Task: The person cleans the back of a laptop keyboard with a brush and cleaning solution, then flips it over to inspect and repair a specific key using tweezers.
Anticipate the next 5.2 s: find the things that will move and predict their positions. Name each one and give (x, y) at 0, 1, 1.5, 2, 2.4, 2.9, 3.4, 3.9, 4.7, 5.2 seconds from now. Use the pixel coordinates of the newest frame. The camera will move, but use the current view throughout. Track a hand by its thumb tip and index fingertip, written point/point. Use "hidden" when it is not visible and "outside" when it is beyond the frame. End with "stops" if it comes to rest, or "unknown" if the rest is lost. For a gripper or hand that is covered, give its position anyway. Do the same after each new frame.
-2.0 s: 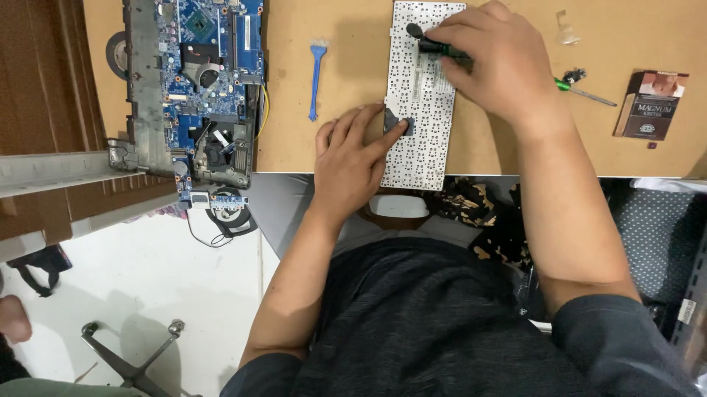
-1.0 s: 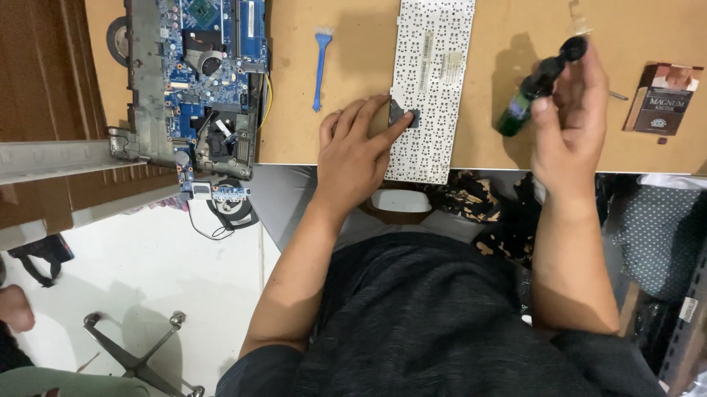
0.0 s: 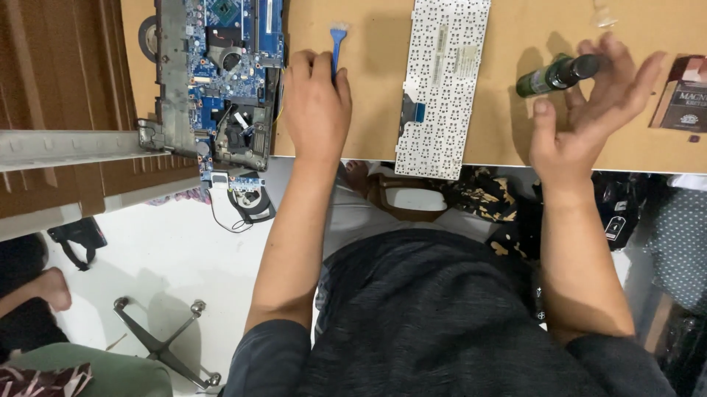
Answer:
small blue brush: (336, 57) (390, 155) (392, 140) (414, 156) (397, 143) (420, 130) (437, 144) (436, 141) (400, 159) (376, 161)
laptop keyboard with white backing: (442, 79) (442, 79) (442, 79) (442, 79) (442, 79) (442, 79) (442, 79) (442, 79) (442, 79) (440, 46)
left hand: (339, 71)/(328, 57) (404, 153)/(406, 151) (409, 137)/(401, 143) (420, 157)/(425, 156) (409, 143)/(410, 140) (432, 134)/(434, 134) (441, 145)/(442, 149) (437, 144)/(443, 137) (416, 157)/(417, 151) (385, 164)/(386, 145)
right hand: (547, 95)/(656, 58) (433, 162)/(450, 79) (431, 161)/(449, 78) (432, 165)/(453, 79) (435, 162)/(453, 81) (435, 166)/(452, 79) (436, 168)/(453, 79) (434, 171)/(454, 79) (432, 164)/(450, 80) (417, 155)/(445, 81)

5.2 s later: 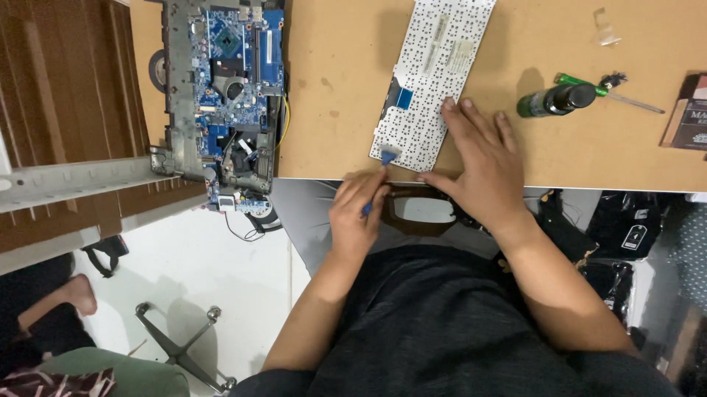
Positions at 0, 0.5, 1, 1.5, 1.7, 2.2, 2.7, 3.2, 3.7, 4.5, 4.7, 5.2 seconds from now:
small blue brush: (377, 184) (396, 202) (363, 186) (386, 182) (392, 185) (373, 175) (367, 172) (356, 168) (369, 173) (360, 129) (350, 129) (348, 131)
left hand: (386, 185)/(387, 167) (408, 208)/(406, 191) (365, 189)/(371, 168) (394, 187)/(396, 174) (398, 190)/(400, 176) (377, 175)/(382, 164) (373, 173)/(377, 159) (358, 166)/(369, 156) (372, 166)/(379, 164) (367, 129)/(381, 125) (361, 128)/(373, 129) (360, 134)/(372, 133)
right hand: (418, 176)/(445, 104) (417, 177)/(444, 106) (413, 177)/(434, 113) (415, 176)/(435, 114) (415, 174)/(430, 115) (416, 174)/(444, 117) (409, 174)/(441, 106) (404, 172)/(437, 107) stops

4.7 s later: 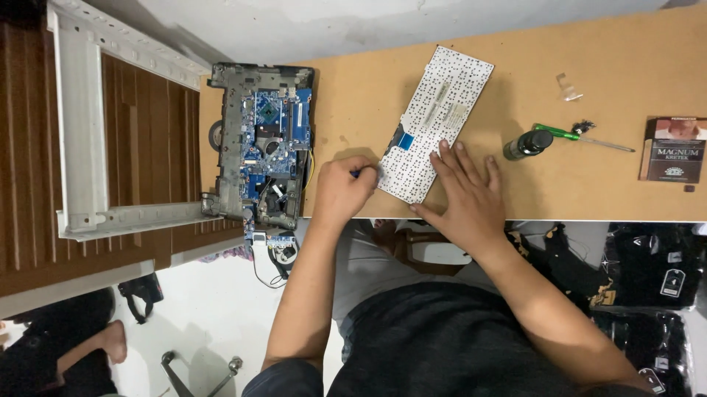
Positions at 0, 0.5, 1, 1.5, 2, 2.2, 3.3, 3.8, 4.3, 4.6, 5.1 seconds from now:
small blue brush: (362, 172) (360, 173) (378, 166) (372, 182) (371, 181) (370, 169) (382, 165) (398, 169) (391, 182) (399, 172) (388, 189)
left hand: (371, 171)/(381, 172) (370, 175)/(380, 174) (383, 170)/(395, 170) (376, 182)/(387, 178) (377, 180)/(388, 177) (372, 169)/(378, 159) (397, 164)/(397, 158) (408, 175)/(411, 166) (403, 189)/(405, 179) (409, 179)/(414, 171) (402, 195)/(405, 188)
right hand: (412, 207)/(432, 154) (411, 207)/(433, 155) (411, 206)/(432, 155) (397, 132)/(394, 126) (423, 142)/(417, 145) (433, 141)/(418, 146) (439, 142)/(417, 145) stops

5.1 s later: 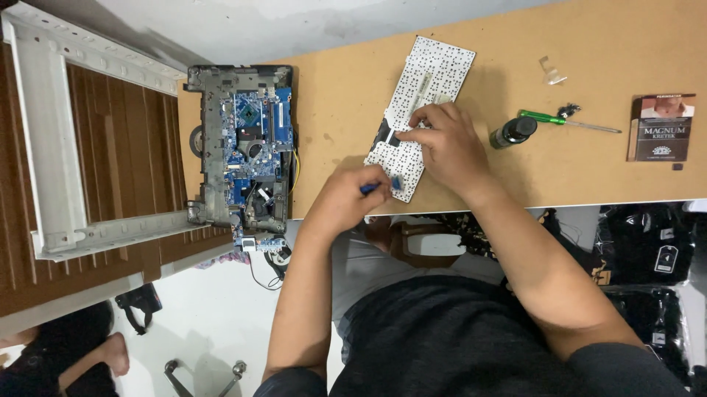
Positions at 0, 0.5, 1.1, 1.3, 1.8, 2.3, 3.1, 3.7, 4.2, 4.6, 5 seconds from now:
small blue brush: (377, 186) (355, 187) (362, 204) (362, 202) (385, 187) (379, 190) (386, 178) (386, 206) (383, 249) stops
left hand: (392, 192)/(394, 184) (365, 185)/(368, 180) (359, 212)/(364, 195) (365, 209)/(371, 188) (387, 197)/(389, 175) (383, 197)/(380, 191) (381, 180)/(390, 170) (377, 203)/(388, 197) (373, 253)/(384, 243) (370, 246)/(382, 240) (377, 249)/(389, 240)
right hand: (426, 134)/(402, 142) (426, 132)/(400, 141) (426, 134)/(399, 139) (426, 134)/(398, 139) (426, 134)/(399, 138) (426, 134)/(399, 138) (407, 161)/(405, 158) (408, 217)/(408, 183) (421, 233)/(422, 228) (429, 224)/(420, 223) (406, 257)/(401, 249)

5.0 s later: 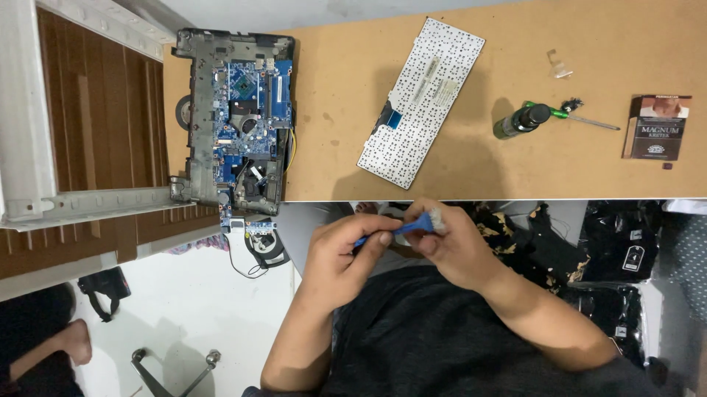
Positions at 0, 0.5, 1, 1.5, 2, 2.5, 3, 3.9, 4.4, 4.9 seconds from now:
small blue brush: (398, 230) (406, 234) (412, 236) (407, 237) (407, 219) (357, 197) (377, 166) (367, 156) (366, 153) (382, 167)
left hand: (387, 230)/(400, 221) (393, 242)/(410, 232) (415, 236)/(418, 239) (406, 232)/(409, 262) (414, 218)/(405, 211) (377, 222)/(365, 191) (386, 153)/(393, 169) (376, 147)/(380, 157) (374, 147)/(376, 155) (394, 162)/(396, 173)
right hand: (414, 241)/(405, 234) (427, 188)/(427, 233) (428, 198)/(435, 235) (399, 227)/(425, 238) (418, 177)/(434, 218) (426, 168)/(425, 153) (406, 187)/(432, 129) (405, 190)/(435, 126) stops

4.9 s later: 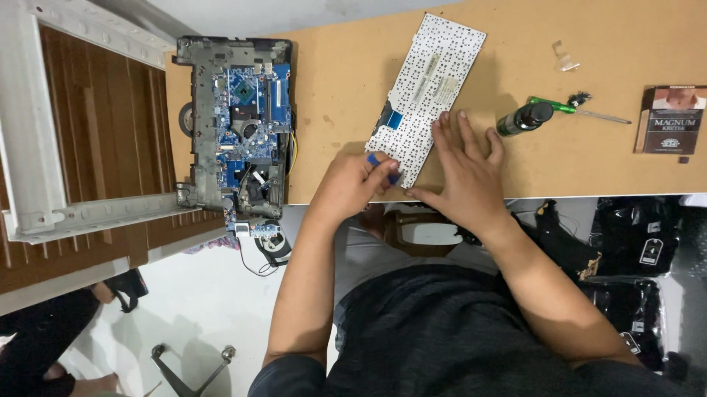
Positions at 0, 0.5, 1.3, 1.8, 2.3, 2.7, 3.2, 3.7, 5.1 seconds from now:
small blue brush: (382, 169) (393, 164) (420, 127) (401, 116) (374, 141) (383, 122) (390, 91) (385, 73) (434, 69)
left hand: (394, 163)/(396, 174) (408, 159)/(409, 164) (430, 120)/(429, 132) (408, 112)/(412, 118) (384, 134)/(388, 144) (391, 116)/(395, 122) (403, 82)/(404, 97) (397, 66)/(397, 78) (450, 63)/(444, 78)
right hand: (408, 192)/(436, 123) (411, 195)/(437, 122) (411, 192)/(456, 114) (409, 193)/(460, 114) (411, 191)/(457, 112) (413, 191)/(457, 112) (410, 190)/(454, 112) (410, 191)/(453, 113) (412, 190)/(423, 145)

